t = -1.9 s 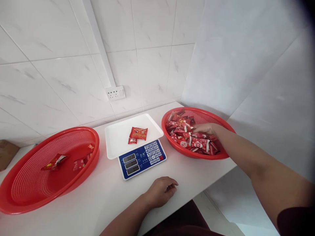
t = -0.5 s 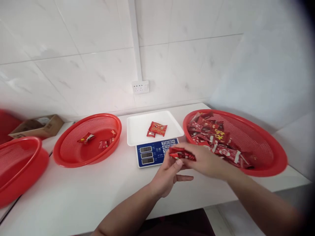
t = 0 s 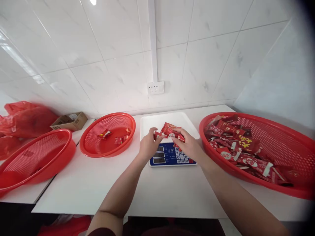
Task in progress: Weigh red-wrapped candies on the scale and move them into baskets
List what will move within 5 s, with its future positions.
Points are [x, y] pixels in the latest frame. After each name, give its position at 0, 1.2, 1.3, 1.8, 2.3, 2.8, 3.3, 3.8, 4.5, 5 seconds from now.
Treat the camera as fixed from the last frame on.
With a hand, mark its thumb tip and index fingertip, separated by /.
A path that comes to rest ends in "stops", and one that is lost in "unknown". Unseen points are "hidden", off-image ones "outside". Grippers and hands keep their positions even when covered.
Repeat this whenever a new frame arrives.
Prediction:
small red square candy: hidden [183, 188] [183, 187] [185, 188] [186, 189] [187, 184] [177, 180] [176, 178] [179, 181] [179, 182]
red packet with white circle: [176, 136] [165, 134] stops
small red and white candy: [159, 135] [152, 132] stops
small red wrapped candy: hidden hidden hidden [159, 135] [156, 136] [153, 138] stops
left hand: [163, 136]/[158, 130] [180, 194]/[184, 187] [180, 193]/[183, 184] [158, 139]/[159, 134] [175, 133]/[174, 126] [187, 199]/[185, 182] [178, 181]/[180, 178] [177, 180]/[178, 178] [182, 181]/[181, 182] [181, 183]/[181, 183]
right hand: [172, 137]/[172, 130] [176, 181]/[172, 171] [176, 181]/[172, 171] [176, 182]/[172, 170] [177, 182]/[172, 171] [184, 182]/[181, 163] [181, 179]/[176, 167] [186, 180]/[186, 185] [239, 141]/[234, 134] [255, 133]/[254, 125]

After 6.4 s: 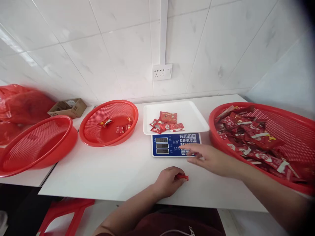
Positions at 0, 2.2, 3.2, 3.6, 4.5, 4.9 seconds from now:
red plastic basket: [109, 123] [109, 123] [109, 123] [109, 123] [77, 124] [51, 138]
red plastic basket: [35, 144] [35, 144] [32, 147] [88, 196] [120, 177] [120, 177]
left hand: [184, 181]/[185, 176] [161, 158]/[159, 150] [69, 148]/[65, 149] [123, 148]/[122, 139] [75, 143]/[73, 144] [71, 144]/[61, 141]

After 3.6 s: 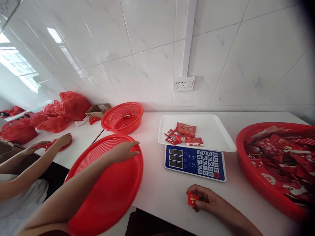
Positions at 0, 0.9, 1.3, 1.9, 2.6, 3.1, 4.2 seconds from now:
red plastic basket: [123, 117] [104, 123] [86, 132] [83, 132] stops
red plastic basket: [104, 184] [131, 177] [131, 177] [129, 160] [127, 137] stops
small red wrapped candy: [172, 140] [172, 140] [172, 140] [172, 140] [172, 138] hidden [123, 152]
left hand: [137, 151]/[138, 142] [100, 139]/[99, 140] [98, 139]/[91, 135] unknown

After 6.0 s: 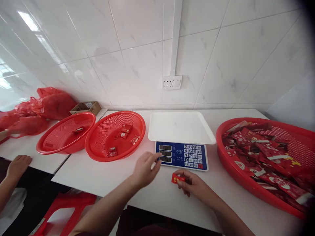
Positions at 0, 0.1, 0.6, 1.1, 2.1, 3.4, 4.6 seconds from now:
small red square candy: [178, 178] [181, 156] [180, 118] stops
left hand: [158, 159]/[161, 154] [169, 173]/[172, 170] [179, 178]/[183, 179] [178, 173]/[180, 174] stops
right hand: [176, 178]/[173, 175] [180, 157]/[177, 152] [236, 149]/[234, 134] [268, 153]/[275, 155] unknown

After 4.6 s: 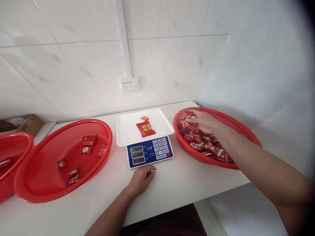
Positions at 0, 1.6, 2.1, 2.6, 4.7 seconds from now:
small red packet with round logo: [190, 117] [131, 131] stops
right hand: [186, 120]/[183, 113] [190, 138]/[185, 126] unknown

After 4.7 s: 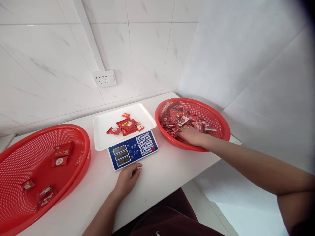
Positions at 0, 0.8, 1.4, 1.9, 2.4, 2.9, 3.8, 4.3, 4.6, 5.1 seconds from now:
orange-red candy packet: hidden [176, 121] [125, 132] [125, 136] stops
left hand: [140, 168]/[142, 166] [140, 170]/[142, 167] [140, 172]/[143, 168] [141, 173]/[144, 169] [141, 171]/[144, 169] [140, 171]/[143, 168] [140, 130]/[137, 124] [135, 130]/[132, 126] [129, 121]/[131, 119] [122, 119]/[125, 116]

